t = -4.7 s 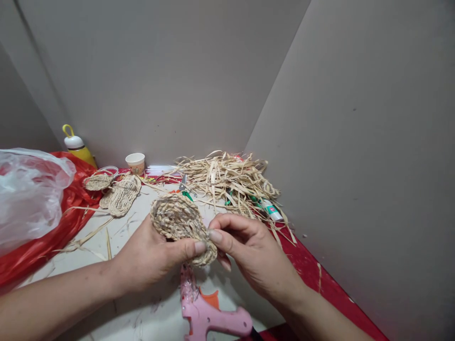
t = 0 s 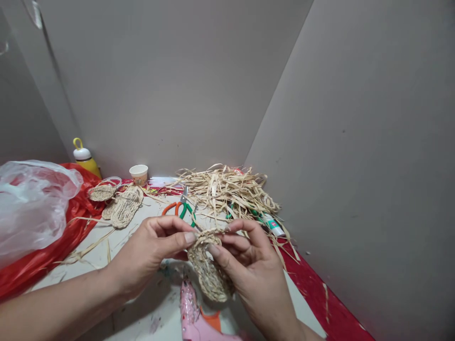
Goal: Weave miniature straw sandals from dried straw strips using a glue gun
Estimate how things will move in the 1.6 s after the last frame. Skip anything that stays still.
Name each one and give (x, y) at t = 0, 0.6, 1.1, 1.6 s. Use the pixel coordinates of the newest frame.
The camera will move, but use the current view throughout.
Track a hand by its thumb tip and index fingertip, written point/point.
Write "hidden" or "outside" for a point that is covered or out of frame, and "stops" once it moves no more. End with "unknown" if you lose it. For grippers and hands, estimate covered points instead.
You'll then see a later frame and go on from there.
woven straw sandal sole: (210, 264) (209, 273) (207, 275) (203, 276)
right hand: (211, 243)/(228, 233) (213, 252)/(228, 241) (211, 257)/(228, 238) (209, 255)/(220, 218)

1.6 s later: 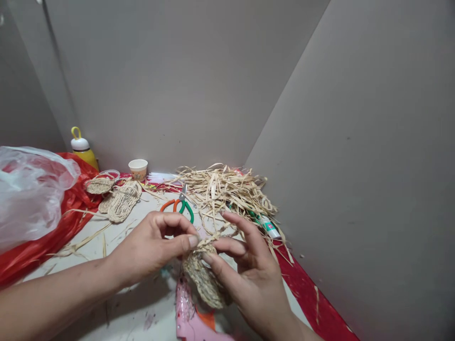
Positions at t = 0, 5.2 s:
woven straw sandal sole: (204, 276) (179, 250)
pink glue gun: (192, 321) (271, 283)
left hand: (204, 239)/(200, 245) (192, 215)/(190, 223)
right hand: (209, 254)/(222, 217) (250, 290)/(253, 300)

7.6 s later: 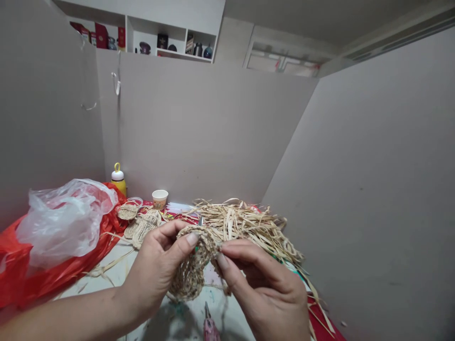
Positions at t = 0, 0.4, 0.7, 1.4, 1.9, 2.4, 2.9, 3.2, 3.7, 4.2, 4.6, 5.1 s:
woven straw sandal sole: (192, 262) (192, 263) (193, 267) (192, 269) (192, 267) (189, 265) (190, 266) (187, 260) (183, 258) (210, 241) (222, 271) (229, 275)
left hand: (201, 235)/(196, 240) (198, 233)/(194, 237) (207, 245)/(205, 239) (209, 245)/(205, 238) (206, 241)/(200, 240) (203, 239)/(195, 234) (202, 237)/(190, 236) (199, 233)/(188, 231) (188, 230)/(178, 228) (178, 204)/(183, 202) (206, 233)/(208, 252) (223, 264)/(220, 290)
right hand: (222, 260)/(221, 258) (217, 258)/(218, 256) (218, 255)/(218, 250) (217, 260)/(210, 252) (213, 260)/(209, 249) (210, 259)/(211, 262) (205, 259)/(205, 261) (201, 265)/(197, 251) (196, 276)/(196, 245) (221, 248)/(222, 229) (244, 264)/(219, 244) (248, 264)/(224, 253)

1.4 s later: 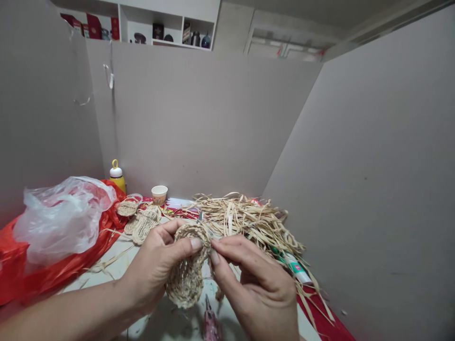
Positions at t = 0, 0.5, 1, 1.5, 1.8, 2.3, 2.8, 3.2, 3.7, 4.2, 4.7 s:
woven straw sandal sole: (188, 264) (189, 262) (185, 260) (188, 260) (184, 255) (180, 253) (208, 235) (220, 265) (228, 269) (227, 243) (215, 223)
left hand: (205, 240)/(202, 233) (203, 236)/(197, 234) (200, 234)/(192, 229) (199, 232)/(187, 231) (196, 227)/(185, 226) (185, 225)/(175, 223) (174, 199)/(180, 197) (203, 227)/(206, 246) (221, 258)/(218, 284) (216, 252)/(203, 252) (206, 233)/(206, 238)
right hand: (214, 255)/(207, 247) (210, 254)/(206, 244) (208, 254)/(208, 257) (203, 254)/(202, 255) (199, 259)/(195, 246) (194, 270)/(193, 240) (219, 242)/(220, 223) (243, 258)/(217, 238) (247, 257)/(223, 247) (247, 234)/(237, 213) (216, 233)/(221, 247)

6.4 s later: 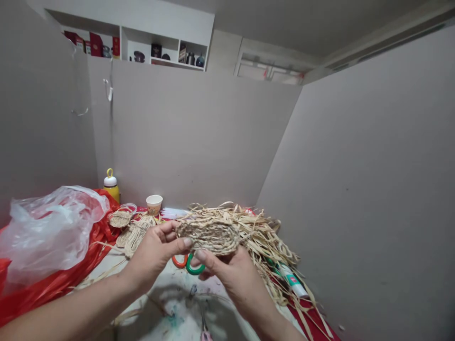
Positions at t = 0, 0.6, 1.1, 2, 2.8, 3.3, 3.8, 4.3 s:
woven straw sandal sole: (208, 234) (201, 256) (204, 253) (208, 271) (211, 262) (211, 267) (207, 261) (202, 253)
left hand: (194, 238)/(192, 232) (193, 238)/(194, 242) (197, 246)/(198, 246) (207, 268)/(216, 259) (203, 259)/(201, 258) (204, 261)/(201, 264) (202, 255)/(195, 258) (199, 254)/(191, 251)
right hand: (196, 254)/(194, 251) (212, 247)/(208, 237) (208, 251)/(209, 251) (205, 266)/(208, 272) (212, 253)/(213, 261) (209, 257)/(213, 270) (204, 250)/(214, 262) (201, 246)/(207, 258)

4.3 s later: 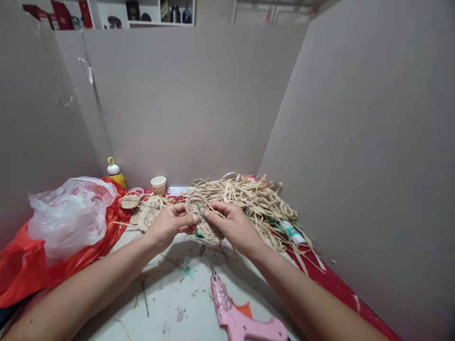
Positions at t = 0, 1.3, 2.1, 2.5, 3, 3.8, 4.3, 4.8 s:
woven straw sandal sole: (203, 218) (188, 251) outside outside (185, 340) (180, 321) (180, 321) (177, 303)
left hand: (201, 219)/(194, 219) (168, 244)/(173, 240) (144, 306)/(156, 304) (159, 300)/(168, 289) (179, 285)/(179, 276) (184, 278)/(180, 269) (188, 285)/(186, 272) (179, 269)/(175, 256)
right hand: (201, 213)/(208, 221) (192, 260)/(197, 272) outside outside (194, 338)/outside (206, 309)/(210, 322) (209, 284)/(196, 279) (200, 294)/(194, 272)

